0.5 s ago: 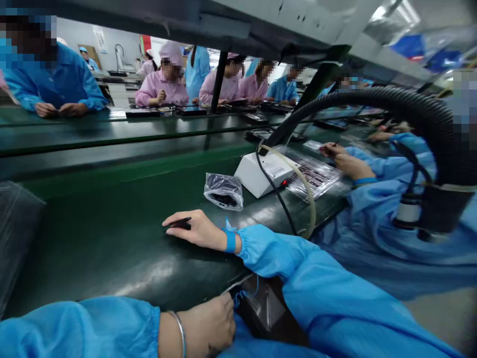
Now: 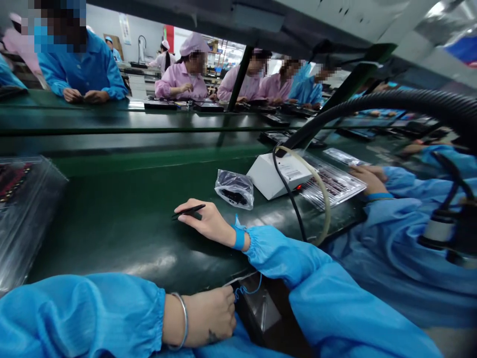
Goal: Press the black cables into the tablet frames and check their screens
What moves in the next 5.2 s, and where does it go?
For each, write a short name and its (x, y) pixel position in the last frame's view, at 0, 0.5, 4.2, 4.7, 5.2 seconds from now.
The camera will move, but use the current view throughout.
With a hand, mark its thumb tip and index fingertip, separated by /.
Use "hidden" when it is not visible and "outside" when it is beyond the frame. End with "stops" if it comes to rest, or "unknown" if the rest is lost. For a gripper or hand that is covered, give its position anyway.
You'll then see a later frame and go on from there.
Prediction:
black tweezers: (190, 210) (186, 214) (271, 197) (265, 198) (267, 195)
right hand: (178, 217)/(174, 213) (176, 222)/(174, 219) (257, 196)/(253, 197) (252, 198)/(250, 199) (253, 194)/(250, 195)

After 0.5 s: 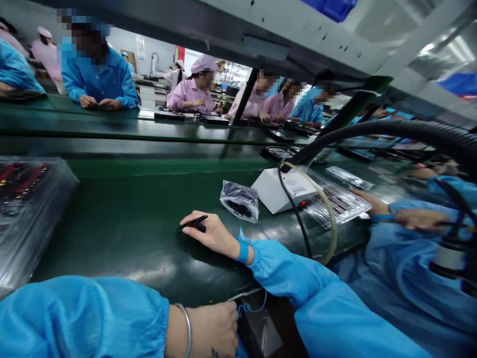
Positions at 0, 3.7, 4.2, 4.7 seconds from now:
black tweezers: (193, 222) (277, 211) (271, 212) (274, 209)
right hand: (183, 229)/(181, 226) (263, 209)/(260, 210) (259, 211)/(256, 212) (260, 207)/(257, 208)

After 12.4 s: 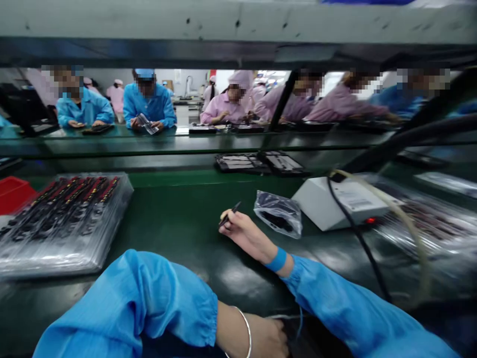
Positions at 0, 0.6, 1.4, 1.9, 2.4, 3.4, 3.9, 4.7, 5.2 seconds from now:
black tweezers: (230, 215) (235, 210) (372, 251) (377, 257) (376, 260) (211, 215) (210, 227) stops
black tablet frame with silver panels: (282, 162) (282, 162) (289, 158) hidden hidden (166, 291) (152, 269) (148, 265) (150, 265)
left hand: outside/(273, 347) outside (279, 163)/(272, 160) unknown
right hand: (229, 212)/(223, 217) (240, 207)/(234, 211) (378, 247)/(351, 246) (381, 256)/(355, 256) (376, 257)/(355, 255) (200, 220)/(203, 222) (200, 230)/(201, 233) stops

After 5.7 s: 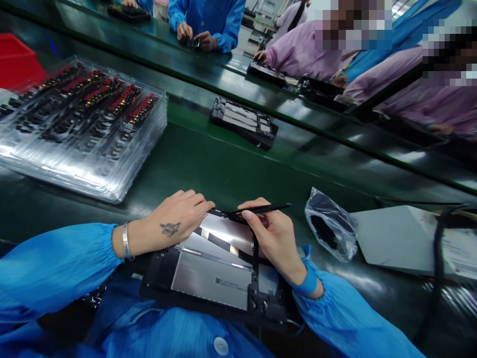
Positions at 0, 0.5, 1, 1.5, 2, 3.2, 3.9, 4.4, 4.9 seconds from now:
black tweezers: (258, 210) (259, 209) (259, 208) (263, 207) (264, 202) (257, 209) (260, 209) (298, 253) (302, 228)
black tablet frame with silver panels: (218, 263) (218, 262) (218, 262) (219, 261) (217, 256) (216, 256) (217, 256) (226, 279) (223, 291)
left hand: (203, 213)/(211, 208) (202, 214)/(211, 208) (202, 213)/(211, 207) (203, 212)/(212, 206) (203, 212)/(211, 204) (203, 211)/(210, 203) (203, 211)/(211, 203) (236, 229)/(234, 220) (32, 120)/(28, 75)
right hand: (243, 209)/(238, 211) (244, 208)/(239, 210) (244, 208)/(239, 211) (248, 206)/(244, 207) (252, 200)/(245, 204) (244, 210)/(238, 212) (244, 208)/(238, 209) (252, 241)/(245, 233) (258, 224)/(247, 208)

